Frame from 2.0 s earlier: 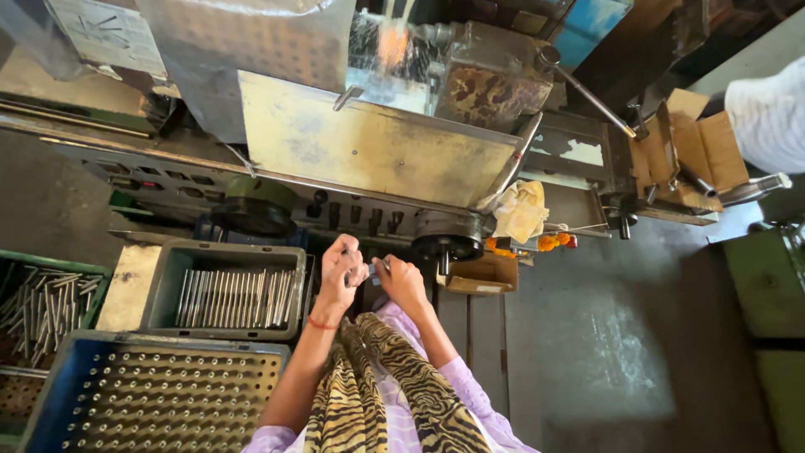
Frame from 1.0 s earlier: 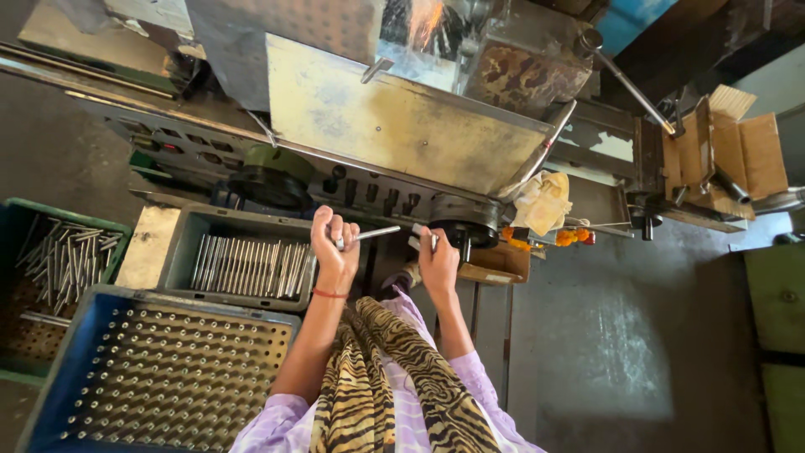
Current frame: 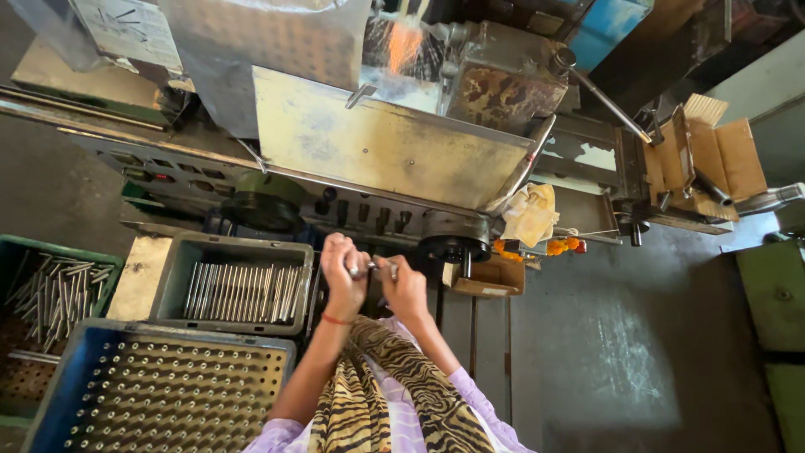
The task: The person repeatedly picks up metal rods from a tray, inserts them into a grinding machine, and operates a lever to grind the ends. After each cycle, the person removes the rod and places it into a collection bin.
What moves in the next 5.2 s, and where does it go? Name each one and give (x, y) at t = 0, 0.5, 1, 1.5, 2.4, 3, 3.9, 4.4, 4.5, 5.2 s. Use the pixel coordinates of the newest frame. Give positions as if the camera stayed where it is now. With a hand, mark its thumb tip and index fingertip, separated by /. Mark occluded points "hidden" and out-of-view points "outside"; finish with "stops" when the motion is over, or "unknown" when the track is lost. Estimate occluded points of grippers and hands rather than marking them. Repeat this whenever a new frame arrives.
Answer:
steel rod: (371, 266) (378, 262) (380, 273) (386, 268) (400, 203) (383, 194) (335, 261) (322, 254) (317, 257) (302, 259)
ring-shaped steel driving dog: (352, 269) (348, 266) (355, 271) (362, 259) (377, 185) (384, 191) (321, 238) (326, 249) (322, 251) (309, 252)
small metal snap gauge: (389, 269) (398, 276) (402, 269) (405, 264) (517, 165) (506, 129) (500, 116) (477, 121) stops
left hand: (344, 239)/(340, 244) (341, 238)/(335, 252) (357, 249)/(356, 250) (371, 248)/(368, 245) (375, 175)/(387, 172) (399, 192)/(393, 195) (340, 227)/(338, 238) (333, 235)/(330, 257) (332, 237)/(329, 259) (313, 234)/(320, 252)
right hand: (387, 260)/(391, 264) (394, 270)/(397, 274) (397, 260)/(406, 272) (402, 256)/(408, 262) (498, 164)/(503, 175) (493, 133)/(504, 141) (492, 115)/(506, 120) (366, 240)/(363, 246) (358, 241)/(356, 255) (327, 245)/(328, 235)

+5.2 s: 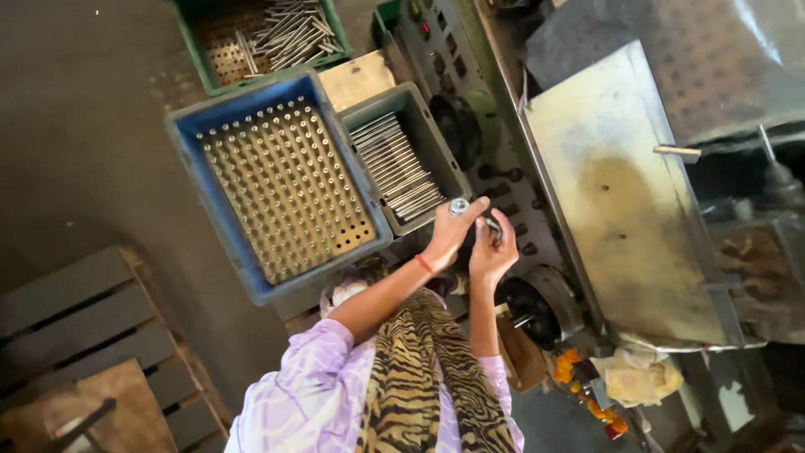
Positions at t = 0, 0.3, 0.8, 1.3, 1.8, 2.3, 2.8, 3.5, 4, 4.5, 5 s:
steel rod: (458, 209) (454, 213) (321, 222) hidden hidden hidden hidden hidden hidden hidden hidden
steel rod: hidden hidden hidden (324, 207) (514, 245) (537, 343) (513, 269) (499, 283) (488, 294) (514, 266) (540, 280)
ring-shaped steel driving dog: (468, 210) (533, 210) (519, 271) (498, 262) (504, 281) (501, 319) (535, 293) (530, 280) (495, 297) (529, 267) (546, 282)
left hand: (487, 204)/(474, 219) (456, 216)/(452, 211) (342, 225)/(342, 227) (340, 225)/(338, 224) (495, 209)/(502, 210) (510, 310)/(525, 293) (524, 226)/(534, 243) (521, 286)/(533, 266) (492, 307)/(509, 293) (538, 282)/(534, 274) (565, 302)/(563, 290)
right hand: (484, 222)/(494, 215) (539, 228)/(541, 228) (526, 282)/(529, 281) (504, 273)/(510, 270) (507, 294)/(514, 292) (498, 318)/(507, 313) (536, 315)/(545, 310) (532, 308)/(538, 302) (516, 296)/(500, 307) (536, 297)/(537, 296) (552, 312)/(551, 309)

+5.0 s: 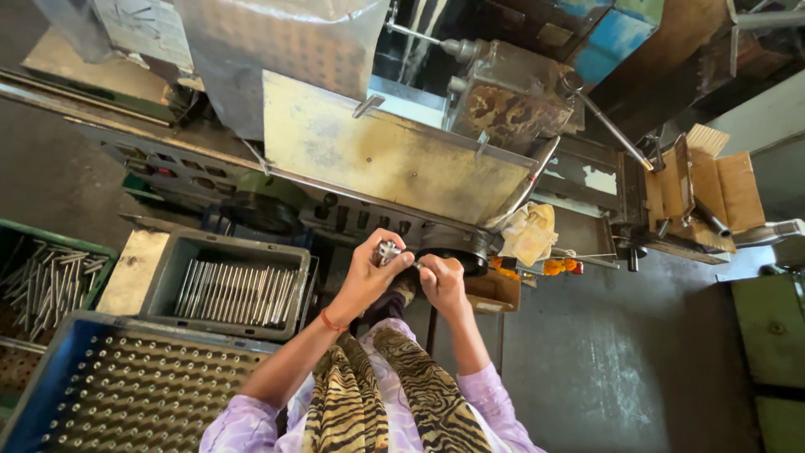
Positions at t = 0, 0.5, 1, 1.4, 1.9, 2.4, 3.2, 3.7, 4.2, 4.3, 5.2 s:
steel rod: (382, 259) (381, 259) (417, 202) (444, 118) (406, 84) (392, 66) (405, 54) (404, 55) (418, 36) stops
steel rod: (415, 34) (415, 34) (415, 34) (415, 34) (412, 43) (410, 52) (404, 51) (402, 52) (452, 72) (447, 107) (385, 201)
ring-shaped steel driving dog: (392, 253) (400, 231) (434, 189) (454, 75) (394, 56) (375, 48) (385, 42) (383, 42) (394, 27) stops
ring-shaped steel driving dog: (390, 24) (390, 24) (390, 24) (390, 24) (394, 25) (395, 31) (385, 31) (385, 33) (443, 32) (437, 75) (354, 199)
small metal snap gauge: (482, 142) (482, 142) (482, 142) (482, 142) (482, 142) (482, 142) (482, 142) (482, 142) (480, 151) (472, 146) (422, 217)
long steel tailstock lever: (615, 130) (615, 130) (615, 130) (615, 130) (597, 153) (598, 147) (601, 155) (601, 150) (616, 131) stops
left hand: (411, 254)/(403, 248) (410, 231)/(406, 229) (453, 188)/(444, 189) (463, 80)/(456, 80) (405, 47)/(396, 45) (401, 43)/(385, 42) (402, 37)/(382, 36) (400, 36)/(381, 37) (407, 56)/(430, 67) (409, 92)/(427, 91) (347, 181)/(344, 189)
right hand: (419, 266)/(422, 262) (426, 267)/(432, 269) (469, 219)/(474, 229) (586, 137)/(587, 139) (626, 162)/(624, 180) (636, 157)/(632, 175) (631, 171)/(630, 187) (620, 183)/(638, 181) (464, 165)/(476, 173) (462, 156)/(471, 164) (420, 217)/(419, 223)

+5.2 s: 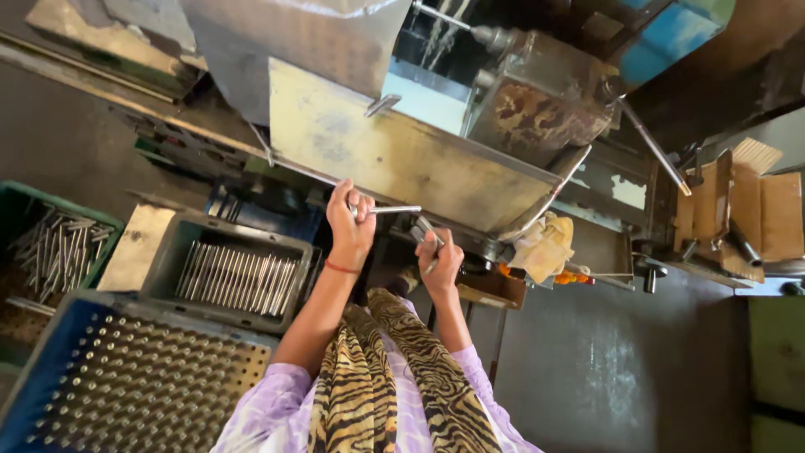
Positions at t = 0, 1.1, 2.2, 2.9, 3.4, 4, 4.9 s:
steel rod: (389, 210) (403, 270) (343, 249) (379, 228) (354, 235) (287, 251) (236, 357)
ring-shaped steel driving dog: (353, 209) (376, 266) (374, 227) (388, 222) (361, 233) (288, 251) (363, 265)
small metal snap gauge: (426, 235) (427, 271) (517, 156) stops
left hand: (351, 181)/(347, 189) (385, 237)/(377, 238) (385, 236)/(361, 232) (397, 223)/(385, 229) (375, 218)/(363, 241) (313, 226)/(311, 248) (263, 340)/(262, 343)
right hand: (425, 228)/(424, 233) (424, 253)/(428, 265) (559, 257)/(555, 256) (496, 265)/(491, 265) (401, 226)/(393, 238) (328, 241)/(329, 231) (407, 259)/(407, 256)

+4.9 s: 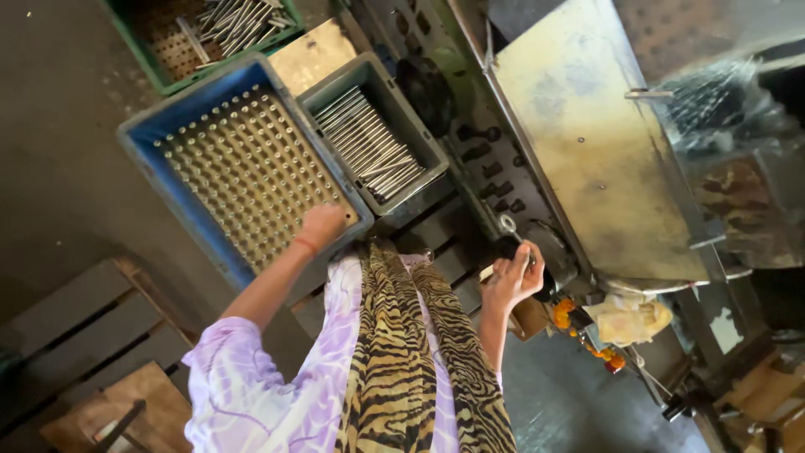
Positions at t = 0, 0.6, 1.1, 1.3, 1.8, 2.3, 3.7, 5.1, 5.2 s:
steel rod: hidden (309, 221) (457, 203) (480, 226) (544, 230) (523, 238) (537, 250) (510, 161) (557, 160)
ring-shaped steel driving dog: (511, 228) (486, 225) (486, 202) (512, 205) (547, 232) (566, 225) (580, 246) (515, 163) (564, 160)
left hand: (350, 213)/(346, 215) (319, 221)/(318, 225) (457, 199)/(468, 181) (507, 215)/(517, 197) (551, 247)/(559, 230) (579, 226)/(572, 231) (584, 257)/(587, 251) (516, 177)/(518, 161) (565, 177)/(568, 161)
right hand: (526, 246)/(525, 244) (500, 241)/(500, 236) (511, 225)/(506, 216) (533, 233)/(531, 224) (563, 252)/(538, 253) (571, 255)/(572, 254) (570, 288)/(562, 295) (625, 272)/(627, 278) (673, 286)/(674, 288)

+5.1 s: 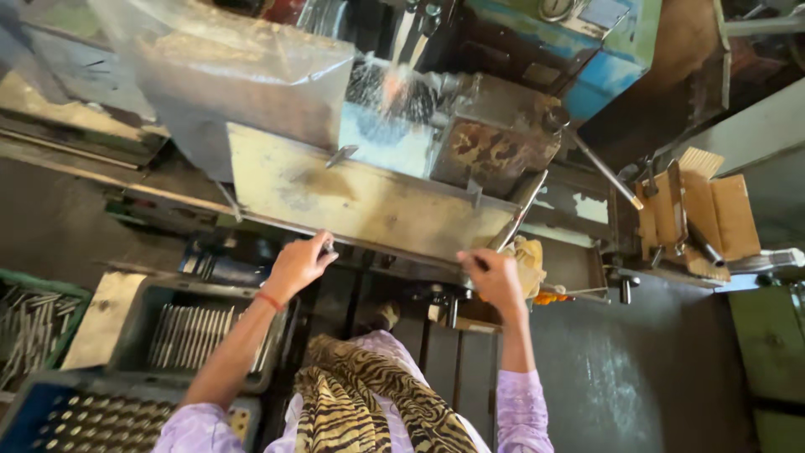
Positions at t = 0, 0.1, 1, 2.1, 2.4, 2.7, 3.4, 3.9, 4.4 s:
steel rod: (323, 249) (348, 222) (398, 123) (395, 126) (396, 125) (395, 114) (417, 80) (401, 92) (389, 85)
ring-shaped steel driving dog: hidden hidden (365, 69) (365, 69) (365, 69) (366, 68) (385, 56) (371, 76) (357, 77)
ring-shaped steel driving dog: (328, 247) (353, 219) hidden hidden hidden hidden (396, 58) (382, 77) (366, 70)
long steel tailstock lever: (605, 169) (605, 169) (593, 176) stops
left hand: (339, 255)/(329, 244) (365, 228)/(356, 216) (394, 70)/(384, 72) (388, 75)/(380, 77) (388, 76)/(384, 73) (391, 73)/(379, 65) (411, 64)/(395, 56) (396, 74)/(378, 69) (384, 69)/(364, 67)
right hand: (461, 255)/(468, 255) (498, 232)/(503, 232) (630, 183)/(625, 200) (634, 187)/(628, 204) (634, 186)/(628, 205) (630, 192)/(623, 210) (636, 188)/(630, 204) stops

